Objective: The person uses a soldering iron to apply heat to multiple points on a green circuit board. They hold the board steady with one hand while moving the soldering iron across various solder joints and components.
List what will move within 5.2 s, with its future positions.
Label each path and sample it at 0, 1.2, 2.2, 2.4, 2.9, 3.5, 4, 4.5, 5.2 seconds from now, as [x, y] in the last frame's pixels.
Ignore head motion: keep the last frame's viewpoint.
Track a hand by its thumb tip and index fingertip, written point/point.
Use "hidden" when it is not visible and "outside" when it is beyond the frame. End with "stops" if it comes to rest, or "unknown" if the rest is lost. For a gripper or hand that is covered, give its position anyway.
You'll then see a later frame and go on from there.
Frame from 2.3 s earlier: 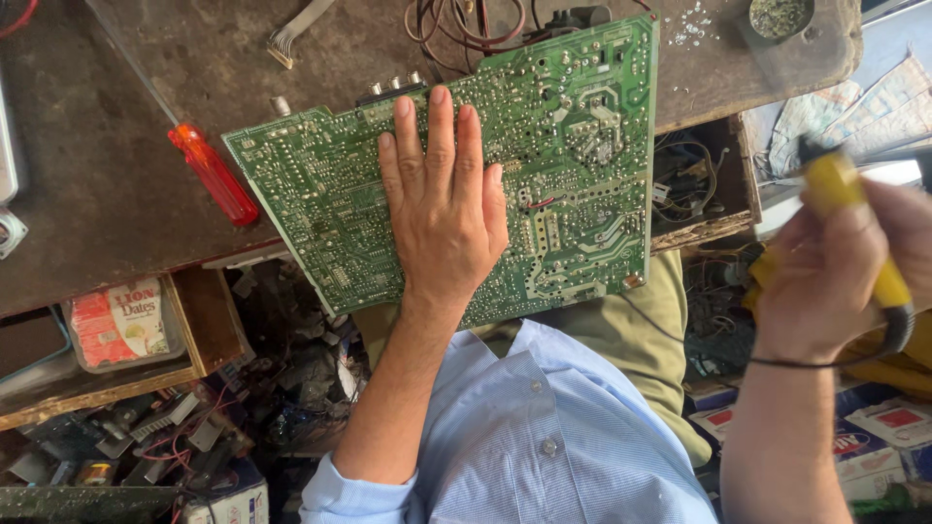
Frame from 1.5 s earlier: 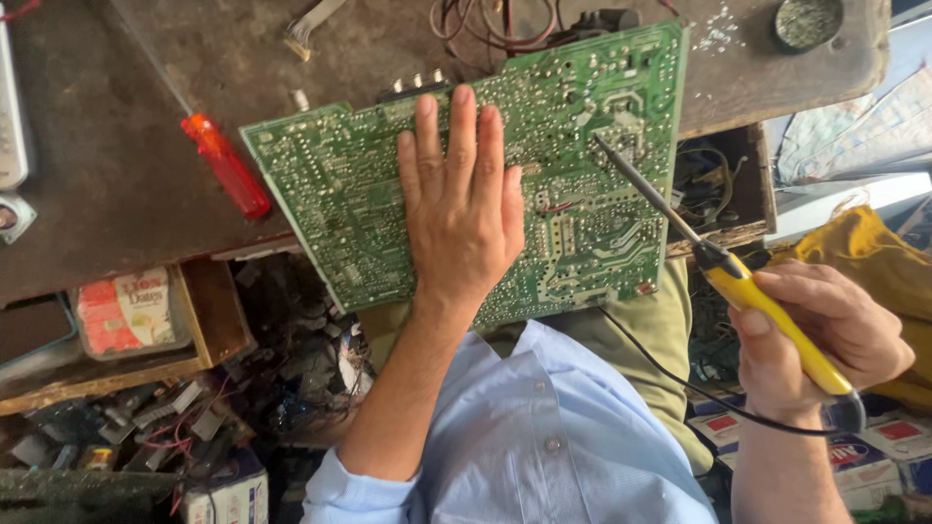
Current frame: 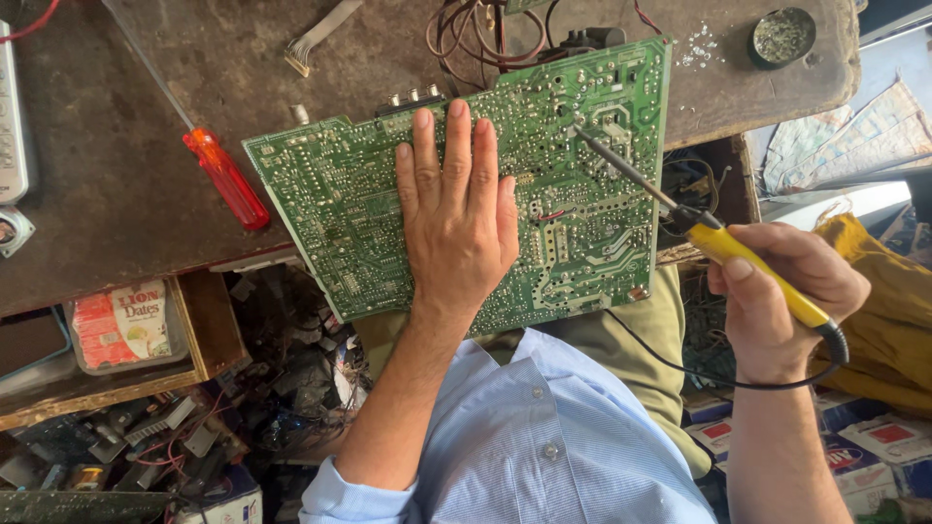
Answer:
yellow-handled soldering iron: [706, 236] [782, 218] [673, 233] [670, 231] [664, 225] [667, 229] [673, 229] [665, 230] [661, 232]
right hand: [740, 257]/[740, 242] [818, 248]/[829, 227] [694, 250]/[704, 240] [684, 249]/[703, 238] [674, 246]/[694, 226] [688, 255]/[708, 230] [687, 249]/[712, 235] [680, 251]/[703, 230] [675, 256]/[697, 234]

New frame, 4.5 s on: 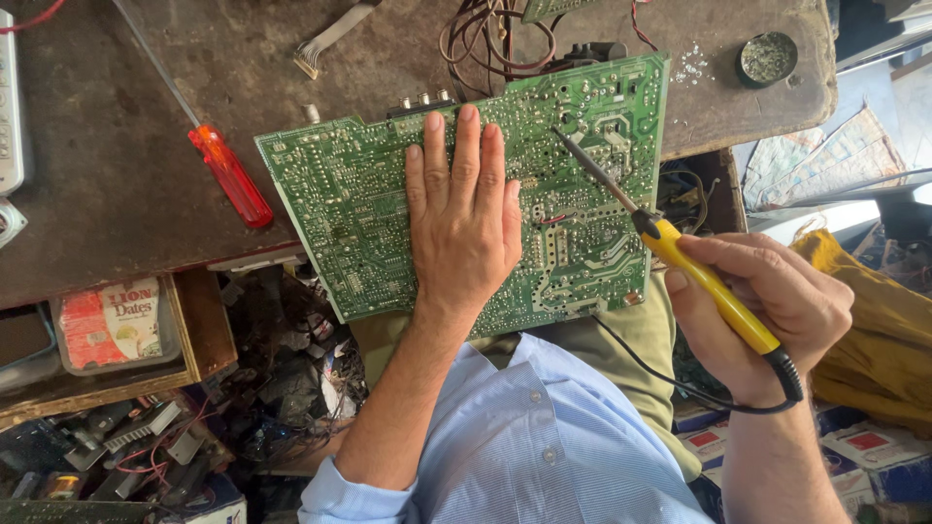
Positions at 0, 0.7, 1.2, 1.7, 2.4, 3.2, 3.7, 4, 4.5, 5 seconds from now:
yellow-handled soldering iron: [660, 237] [656, 239] [664, 238] [663, 242] [717, 300] [651, 280] [645, 263] [645, 262] [652, 260] [654, 262]
right hand: [674, 257]/[695, 237] [668, 262]/[689, 241] [678, 257]/[702, 236] [684, 266]/[707, 245] [742, 332]/[757, 311] [665, 298]/[678, 279] [659, 281]/[670, 264] [661, 281]/[669, 265] [671, 280]/[677, 263] [671, 280]/[676, 265]

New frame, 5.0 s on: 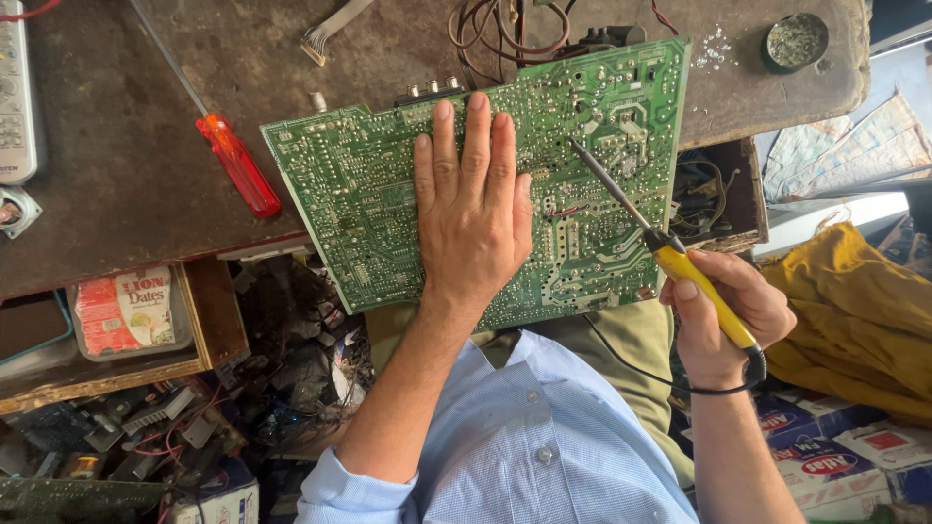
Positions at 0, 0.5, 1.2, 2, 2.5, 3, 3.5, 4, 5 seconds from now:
yellow-handled soldering iron: [668, 255] [686, 256] [669, 252] [667, 255] [666, 254] [708, 251] [676, 258] stops
right hand: [687, 274]/[692, 258] [705, 277]/[710, 260] [690, 274]/[696, 258] [686, 276]/[695, 256] [685, 275]/[693, 257] [728, 284]/[730, 258] [695, 279]/[702, 263] stops

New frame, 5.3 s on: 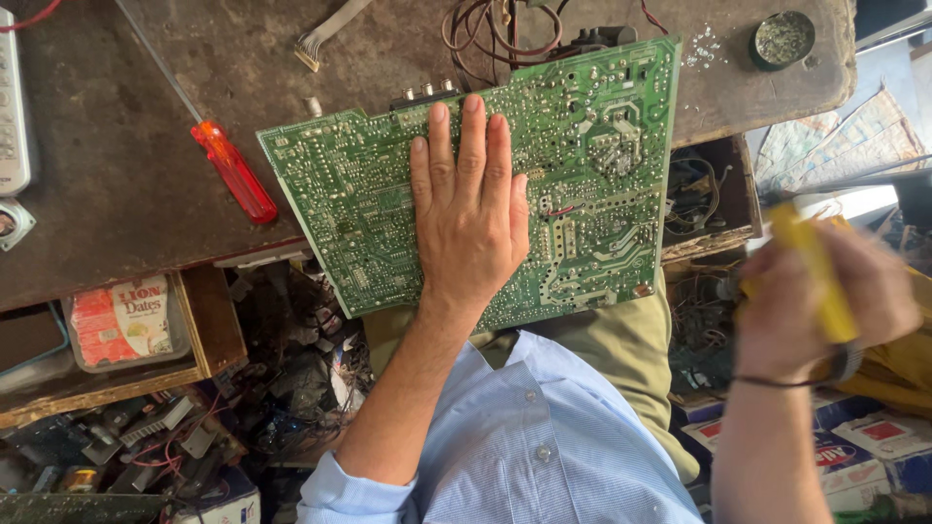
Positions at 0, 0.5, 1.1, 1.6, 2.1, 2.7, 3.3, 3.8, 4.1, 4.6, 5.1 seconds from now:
yellow-handled soldering iron: [789, 226] [868, 120] [686, 259] [672, 249] [640, 261] [636, 258] [661, 254] [667, 247] [667, 245] [824, 231] [717, 263]
right hand: [806, 241]/[813, 220] [883, 141]/[885, 120] [704, 277]/[725, 260] [685, 269]/[709, 249] [647, 288]/[664, 270] [646, 286]/[662, 270] [677, 272]/[693, 261] [681, 263]/[696, 253] [686, 264]/[696, 251] [843, 268]/[858, 249] [737, 283]/[752, 276]

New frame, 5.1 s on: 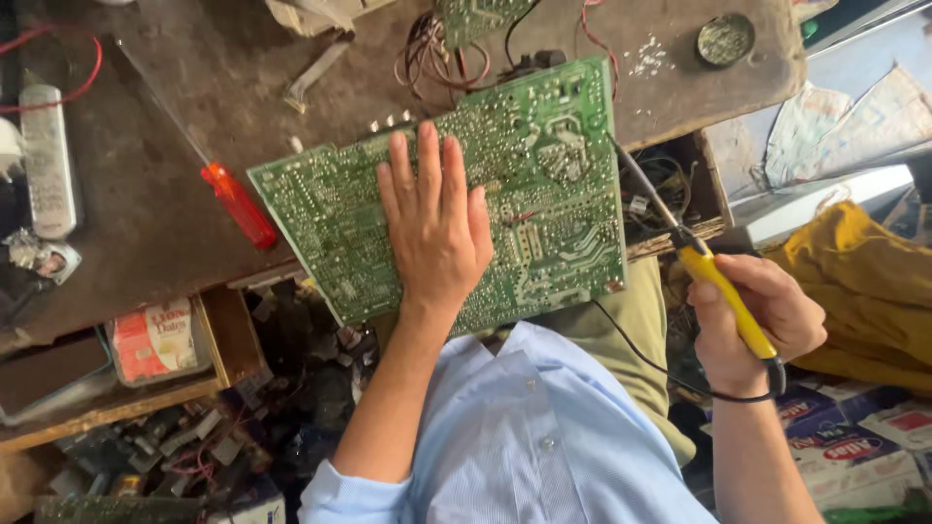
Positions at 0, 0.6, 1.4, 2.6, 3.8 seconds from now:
yellow-handled soldering iron: [695, 256] [641, 298] [708, 224] [666, 278] [682, 248]
left hand: [482, 188]/[449, 132] [482, 190]/[450, 136] [452, 203]/[422, 152] [476, 185]/[444, 132] [474, 187]/[444, 133]
right hand: [714, 274]/[730, 266] [662, 311]/[675, 297] [732, 243]/[748, 223] [678, 297]/[695, 287] [705, 241]/[696, 225]

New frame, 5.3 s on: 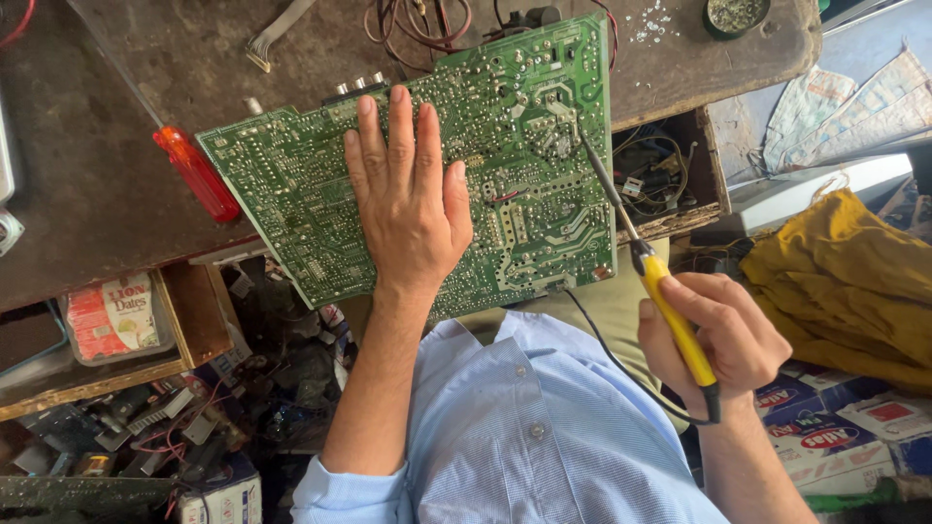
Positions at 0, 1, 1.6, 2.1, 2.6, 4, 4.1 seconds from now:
yellow-handled soldering iron: [651, 268] [681, 251] [682, 232] [677, 239] stops
right hand: [659, 290]/[672, 282] [701, 269]/[704, 261] [708, 236]/[702, 216] [683, 247]/[697, 231] [689, 247]/[696, 222] [696, 233]/[693, 213] [695, 236]/[697, 216]

